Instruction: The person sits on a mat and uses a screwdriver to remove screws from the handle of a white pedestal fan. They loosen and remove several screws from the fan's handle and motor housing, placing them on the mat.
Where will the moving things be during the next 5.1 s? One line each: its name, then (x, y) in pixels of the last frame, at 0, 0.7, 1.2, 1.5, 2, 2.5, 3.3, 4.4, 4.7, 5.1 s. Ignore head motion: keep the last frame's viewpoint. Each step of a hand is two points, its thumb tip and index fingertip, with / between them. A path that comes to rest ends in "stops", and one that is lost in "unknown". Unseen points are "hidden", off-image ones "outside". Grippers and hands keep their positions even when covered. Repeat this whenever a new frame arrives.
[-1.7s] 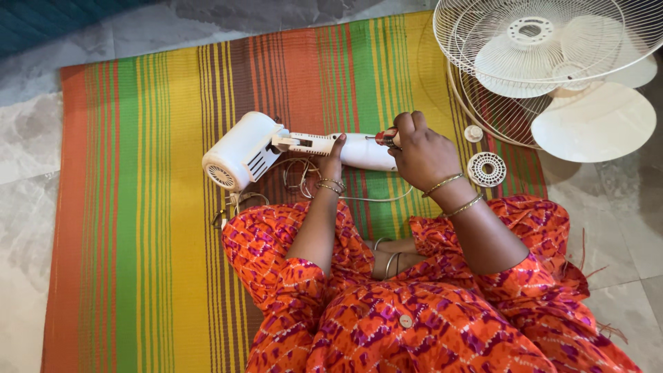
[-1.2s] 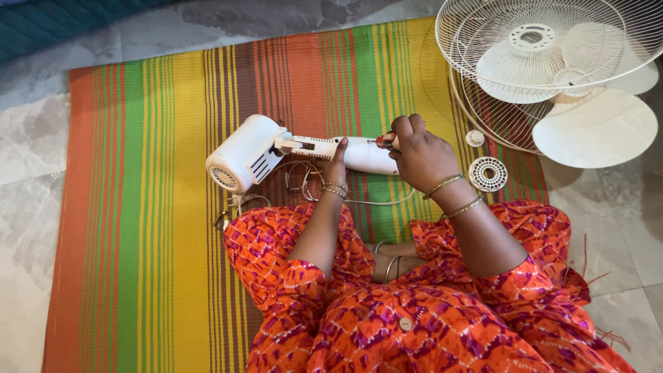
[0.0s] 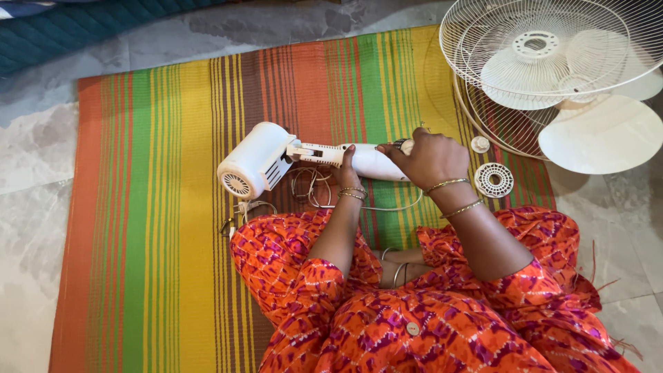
right hand: (383, 154)/(421, 148) (395, 154)/(425, 150) (391, 155)/(422, 151) (395, 166)/(410, 127) (390, 168)/(408, 132) (393, 162)/(412, 136) (394, 159)/(399, 142) (388, 162)/(407, 151) (400, 176)/(399, 144) (392, 151)/(412, 157)

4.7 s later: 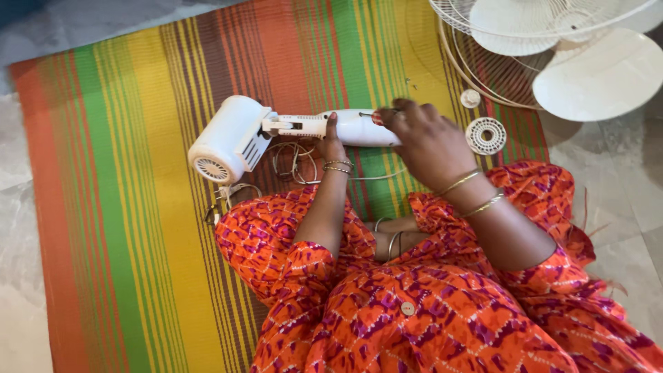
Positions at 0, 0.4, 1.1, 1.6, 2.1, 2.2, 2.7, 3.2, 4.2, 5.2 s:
screwdriver with stars-and-stripes handle: (380, 118) (379, 124) (378, 141) (379, 141) (375, 129) (374, 128) (372, 131) (370, 132) (375, 135) (369, 128)
right hand: (392, 148)/(389, 112) (382, 119)/(404, 124) (375, 158)/(394, 158) (380, 142)/(386, 160) (387, 173)/(378, 143) (396, 163)/(380, 148) (375, 143)/(395, 145) (384, 160)/(381, 120) (379, 152)/(407, 148) (394, 155)/(378, 134)

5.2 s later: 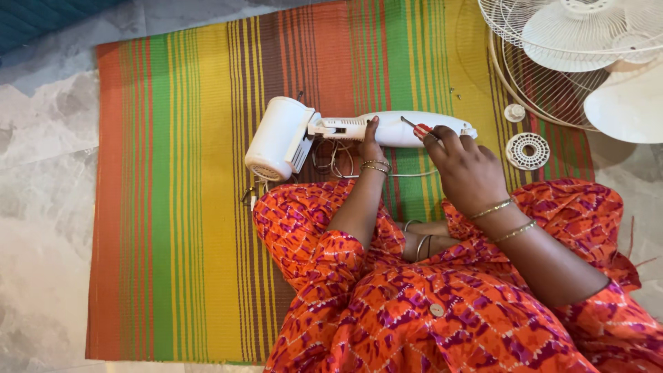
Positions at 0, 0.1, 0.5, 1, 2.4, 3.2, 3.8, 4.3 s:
screwdriver with stars-and-stripes handle: (422, 131) (423, 133) (427, 134) (430, 134) (418, 141) (490, 82) (492, 84) (494, 92)
right hand: (443, 161)/(430, 138) (441, 158)/(430, 137) (425, 150)/(462, 152) (434, 168)/(446, 141) (419, 181)/(423, 150) (496, 113)/(498, 99) (495, 88)/(498, 81) (478, 85)/(479, 79)

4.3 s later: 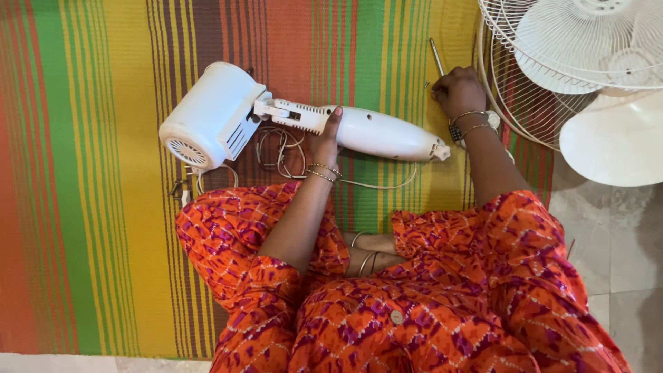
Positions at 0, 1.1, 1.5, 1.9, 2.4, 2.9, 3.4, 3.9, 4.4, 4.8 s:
white fan body with motor housing and handle: (306, 118) (310, 113) (311, 114) (311, 115) (318, 113) stops
screwdriver with stars-and-stripes handle: (441, 73) (441, 73) (441, 73) (441, 73) (441, 73) (443, 113) (448, 160) (387, 168) stops
left hand: (338, 112)/(337, 113) (338, 110)/(333, 109) (300, 100)/(297, 97) (303, 99)/(300, 101) (310, 96)/(296, 95) (314, 97)/(306, 94) (308, 94)/(304, 96) (312, 93)/(304, 95) (313, 93)/(309, 99) (313, 92)/(292, 106)
right hand: (434, 95)/(436, 89) (401, 159)/(404, 154) (397, 160)/(399, 155) (396, 158)/(401, 155) (433, 138)/(438, 136) (451, 140)/(464, 120) (512, 169)/(533, 155) (440, 180)/(457, 163) (433, 175)/(447, 156) (426, 171)/(440, 148)

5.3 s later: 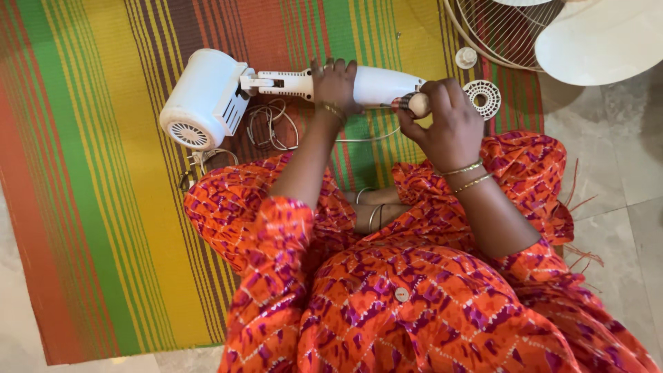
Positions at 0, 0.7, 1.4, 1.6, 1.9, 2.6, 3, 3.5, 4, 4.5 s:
screwdriver with stars-and-stripes handle: (402, 103) (412, 92) (415, 91) (408, 101) (420, 94) (419, 92) (409, 99) (400, 102) (408, 107) (416, 105)
left hand: (362, 113)/(352, 62) (360, 115)/(350, 70) (364, 117)/(348, 72) (365, 117)/(348, 73) (366, 118)/(349, 73) (366, 116)/(351, 72) (366, 117)/(351, 73) stops
right hand: (400, 111)/(424, 94) (396, 99)/(429, 79) (394, 100)/(435, 59) (407, 122)/(412, 81) (402, 102)/(429, 77) (409, 101)/(445, 56) (395, 106)/(418, 84) (393, 108)/(419, 96) (403, 114)/(430, 99) (414, 115)/(438, 97)

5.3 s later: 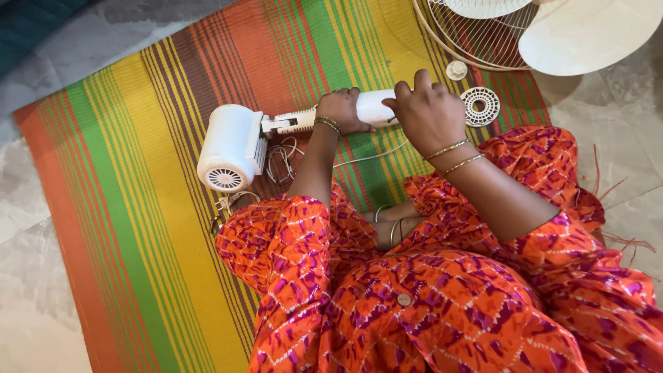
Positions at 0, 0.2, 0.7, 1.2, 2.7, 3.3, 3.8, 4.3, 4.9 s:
left hand: (374, 135)/(353, 98) (374, 135)/(353, 99) (377, 135)/(377, 98) (394, 128)/(383, 97) stops
right hand: (387, 108)/(406, 99) (404, 118)/(400, 98) (392, 114)/(423, 96) (402, 124)/(413, 107) (405, 129)/(438, 121) (426, 141)/(411, 123) (407, 133)/(437, 103) (405, 124)/(436, 109) (410, 131)/(417, 117)

